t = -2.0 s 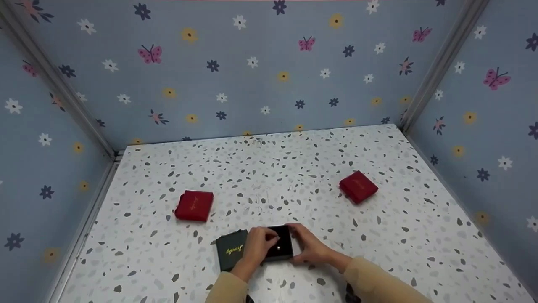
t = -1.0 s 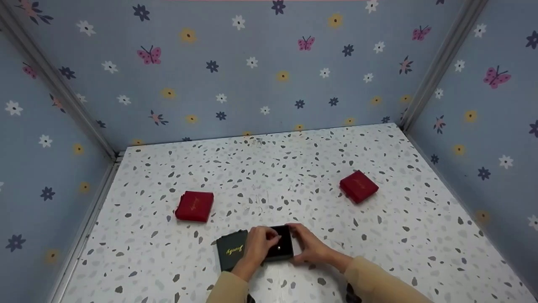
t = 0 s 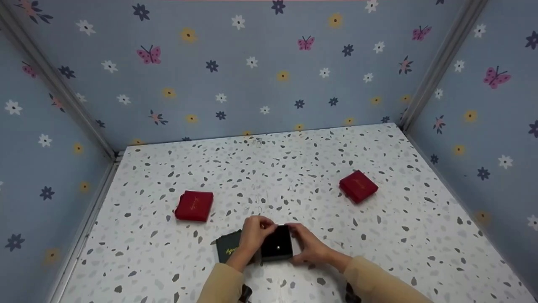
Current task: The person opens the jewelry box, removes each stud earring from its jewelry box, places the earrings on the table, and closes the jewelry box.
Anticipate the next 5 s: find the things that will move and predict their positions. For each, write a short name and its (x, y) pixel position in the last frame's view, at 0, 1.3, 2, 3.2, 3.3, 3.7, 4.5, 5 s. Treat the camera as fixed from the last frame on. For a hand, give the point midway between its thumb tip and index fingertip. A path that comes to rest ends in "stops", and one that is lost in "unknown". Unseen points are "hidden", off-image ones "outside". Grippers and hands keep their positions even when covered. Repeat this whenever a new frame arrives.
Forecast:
small stud earring: (277, 226) (263, 192) (259, 194) hidden hidden hidden hidden hidden
left hand: (270, 221) (257, 188) (252, 190) (252, 189) (253, 189) (254, 189) (263, 197) (269, 209)

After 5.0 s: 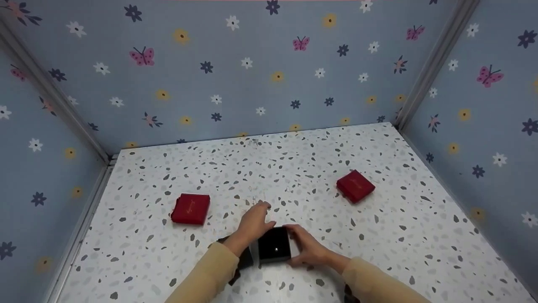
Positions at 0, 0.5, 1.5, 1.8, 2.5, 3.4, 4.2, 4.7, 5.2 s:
small stud earring: (276, 249) (276, 249) (276, 249) (276, 249) (276, 249) (277, 249) (275, 240) (270, 225) (265, 212)
left hand: (266, 211) (272, 224) (272, 243) (273, 243) (272, 245) (272, 244) (270, 235) (264, 220) (260, 208)

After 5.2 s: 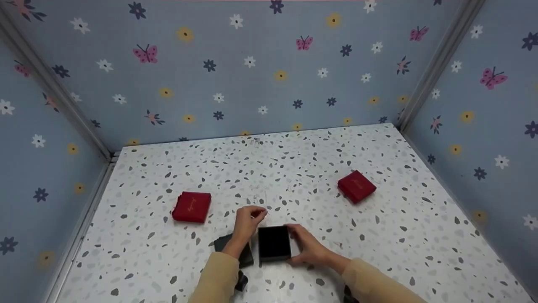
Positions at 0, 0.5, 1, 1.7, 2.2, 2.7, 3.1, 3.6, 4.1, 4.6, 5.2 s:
left hand: (261, 207) (255, 202) (253, 203) (250, 202) (246, 201) (245, 211) (244, 221) (244, 231) (242, 242) stops

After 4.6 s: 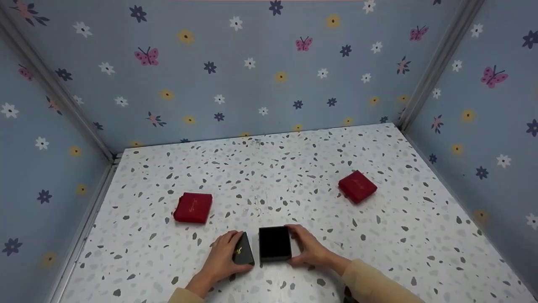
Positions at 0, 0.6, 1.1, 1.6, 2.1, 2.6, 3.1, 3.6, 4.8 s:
dark green jewelry box lid with gold lettering: (238, 252) (240, 250) (246, 247) (254, 244) (266, 242) (276, 241) (279, 241) stops
dark green jewelry box base with black insert: (275, 244) (275, 244) (275, 244) (277, 244) (283, 244) (288, 246) hidden hidden hidden
left hand: (242, 244) (244, 243) (248, 241) (255, 239) (267, 235) (276, 234) (280, 233) stops

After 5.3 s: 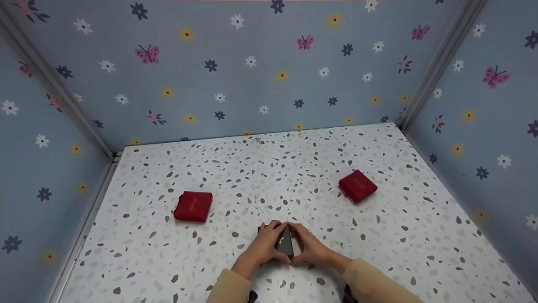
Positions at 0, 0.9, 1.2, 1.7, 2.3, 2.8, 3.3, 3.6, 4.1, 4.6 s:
left hand: (282, 236) (282, 239) (278, 236) (259, 229) (232, 216) (213, 205) (201, 198) (195, 196) stops
right hand: (281, 237) (282, 237) (283, 236) (281, 232) (270, 238) (266, 240) stops

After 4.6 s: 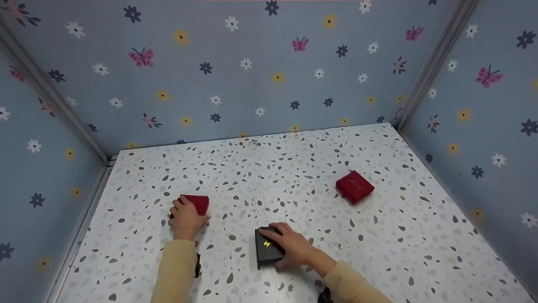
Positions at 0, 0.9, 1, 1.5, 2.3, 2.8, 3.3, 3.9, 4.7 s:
dark green jewelry box lid with gold lettering: (272, 244) (278, 241) (281, 241) (296, 241) (326, 235) (339, 224) (358, 216) (369, 216) (371, 217)
dark green jewelry box base with black insert: (268, 263) (274, 260) (277, 260) (292, 261) (318, 250) (332, 237) (350, 228) (361, 227) (362, 227)
red jewelry box: (192, 209) (199, 211) (203, 211) (217, 216) (248, 230) (262, 238) (271, 243) (274, 246) (275, 246)
left hand: (188, 201) (194, 204) (197, 205) (214, 209) (246, 224) (260, 234) (269, 240) (272, 243) (273, 243)
right hand: (262, 243) (268, 241) (271, 240) (287, 241) (317, 233) (333, 222) (352, 213) (366, 213) (367, 213)

